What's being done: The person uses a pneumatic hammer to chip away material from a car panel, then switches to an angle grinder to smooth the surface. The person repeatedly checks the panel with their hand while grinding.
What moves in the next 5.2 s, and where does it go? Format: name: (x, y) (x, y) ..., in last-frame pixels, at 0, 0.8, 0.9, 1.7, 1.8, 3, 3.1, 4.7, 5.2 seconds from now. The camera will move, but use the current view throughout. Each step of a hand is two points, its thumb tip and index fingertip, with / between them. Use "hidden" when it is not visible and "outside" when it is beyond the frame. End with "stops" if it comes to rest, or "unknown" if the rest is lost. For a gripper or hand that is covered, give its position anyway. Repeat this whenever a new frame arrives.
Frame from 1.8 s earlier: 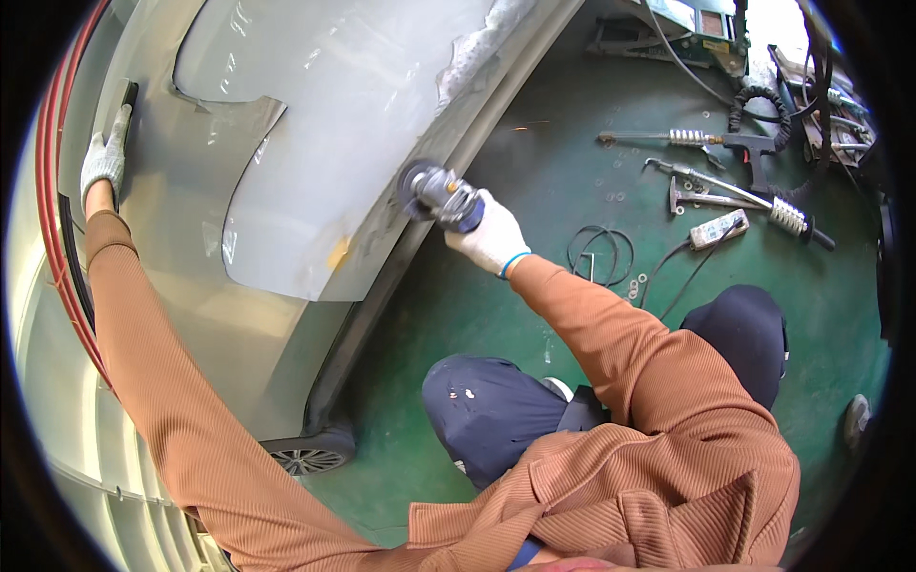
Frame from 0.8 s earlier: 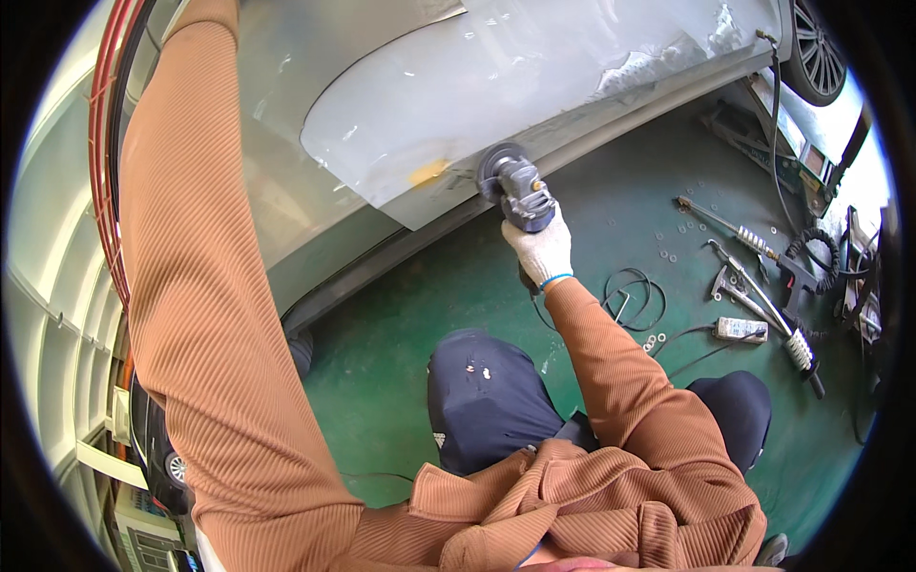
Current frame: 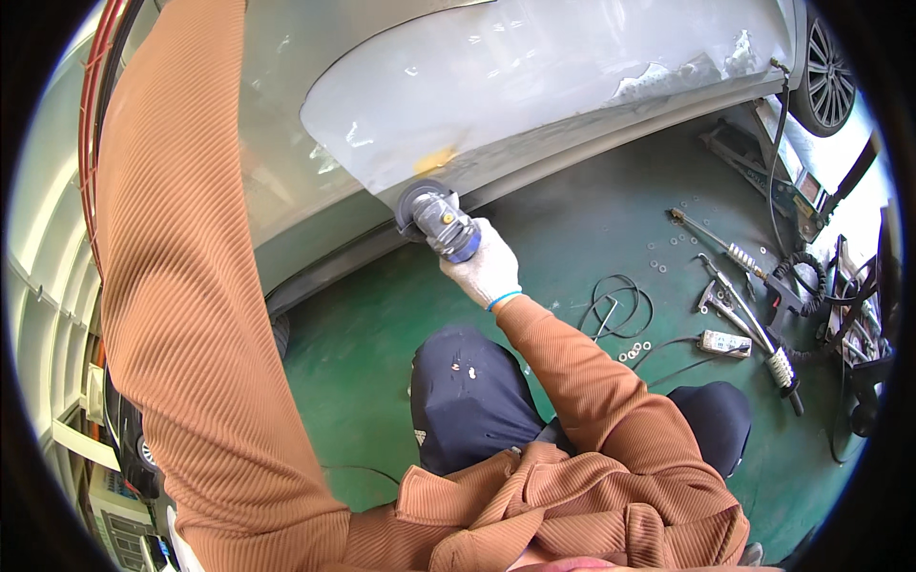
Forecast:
blue and gray angle grinder: (452, 235) (462, 228) (472, 225) (636, 149) (630, 149) (549, 174) (591, 163) (711, 234) (683, 220)
left hand: outside outside outside outside outside outside outside (549, 149)/(586, 116) (360, 224)/(382, 188)
right hand: (446, 251)/(468, 231) (456, 248)/(476, 227) (471, 239)/(491, 219) (622, 151)/(623, 146) (598, 154)/(602, 144) (532, 188)/(537, 173) (576, 165)/(578, 149) (756, 215)/(747, 215) (711, 197)/(701, 193)

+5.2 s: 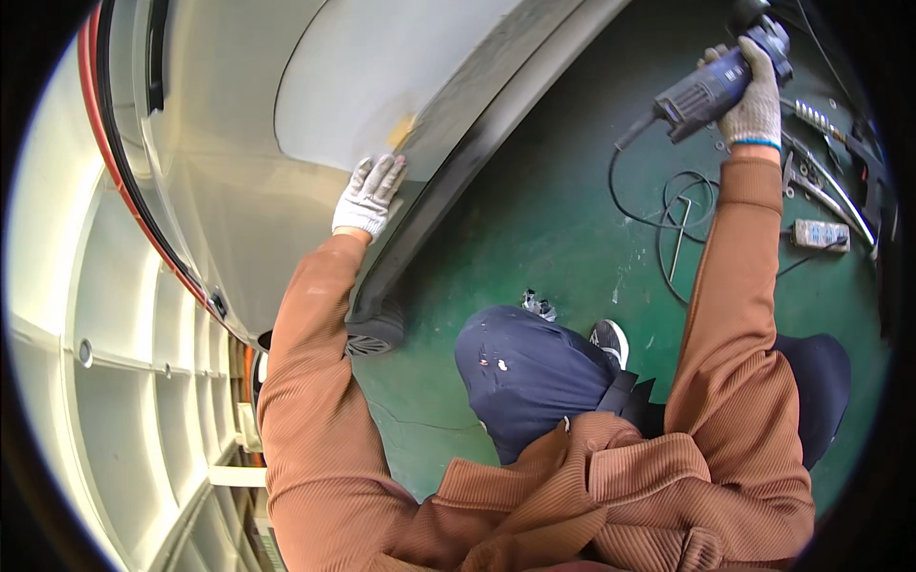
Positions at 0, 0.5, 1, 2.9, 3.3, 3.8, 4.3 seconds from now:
blue and gray angle grinder: (726, 80) (755, 103) (745, 101) (564, 64) (573, 62) (582, 53) (544, 81)
left hand: (400, 201)/(403, 163) (331, 229)/(357, 236) (360, 143)/(380, 182) (583, 71)/(569, 72) (594, 61)/(581, 60) (593, 57)/(585, 64) (564, 72)/(559, 80)
right hand: (742, 39)/(733, 39) (770, 57)/(763, 64) (759, 58)/(754, 61) (564, 91)/(574, 79) (587, 71)/(595, 69) (587, 68)/(597, 66) (560, 90)/(570, 80)

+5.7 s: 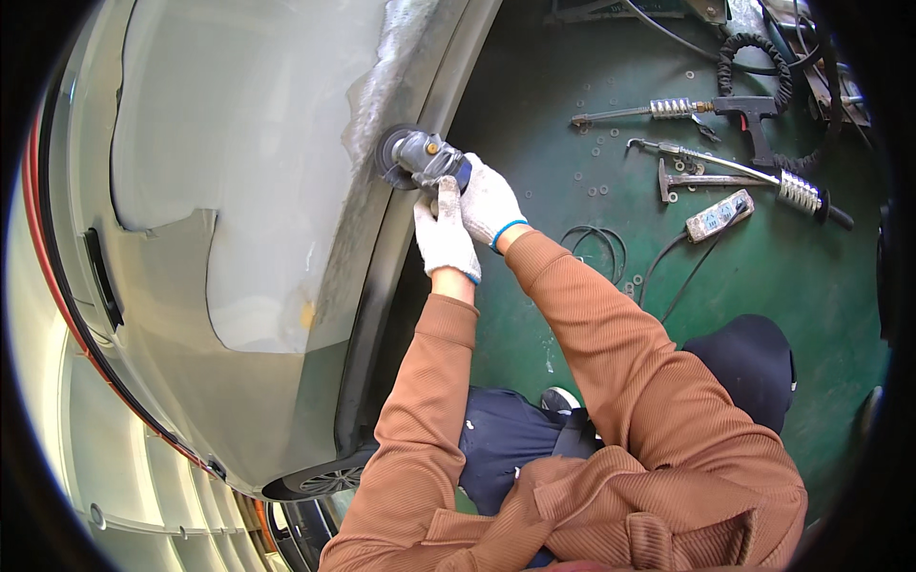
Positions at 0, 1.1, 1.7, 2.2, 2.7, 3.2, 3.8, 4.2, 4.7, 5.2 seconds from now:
blue and gray angle grinder: (441, 166) (442, 122) (445, 119) (448, 114) (478, 123) (507, 123) (447, 168) (452, 165) (490, 135) (511, 126)
left hand: (440, 183)/(437, 182) (455, 141)/(419, 149) (462, 144)/(414, 150) (468, 143)/(427, 145) (412, 171)/(401, 128) (416, 156)/(415, 97) (418, 195)/(455, 214) (428, 185)/(460, 213) (422, 118)/(412, 93) (400, 185)/(402, 128)
right hand: (436, 193)/(454, 179) (422, 144)/(422, 139) (424, 133)/(418, 134) (433, 131)/(426, 134) (464, 101)/(456, 116) (500, 96)/(489, 108) (433, 147)/(431, 155) (437, 143)/(432, 154) (484, 108)/(471, 123) (508, 95)/(495, 109)

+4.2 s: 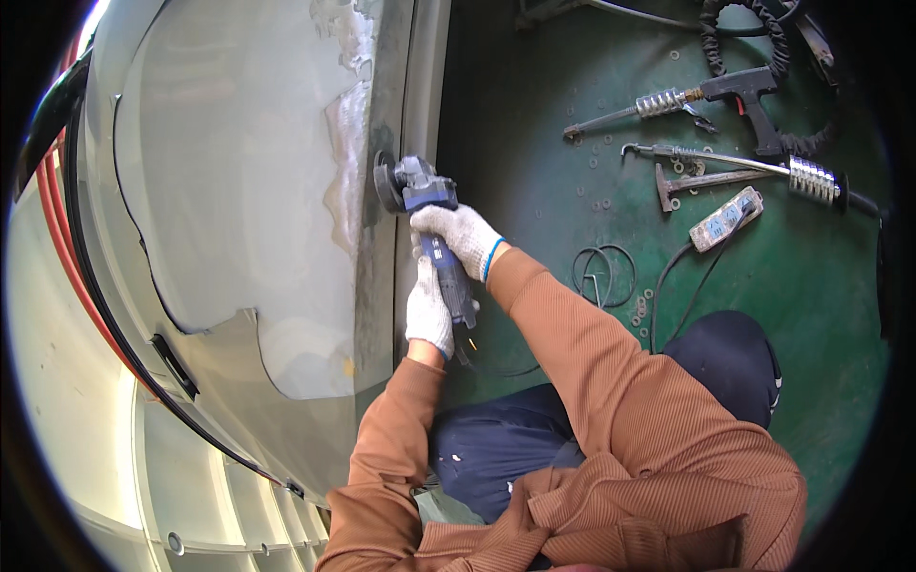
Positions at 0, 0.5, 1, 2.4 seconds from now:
blue and gray angle grinder: (437, 232) (461, 200) (477, 189) (443, 262)
left hand: (418, 256)/(456, 269) (398, 197)/(383, 175) (405, 245)/(392, 196) (423, 270)/(459, 272)
right hand: (415, 220)/(416, 227) (447, 179)/(443, 191) (464, 163)/(460, 174) (421, 260)/(422, 263)

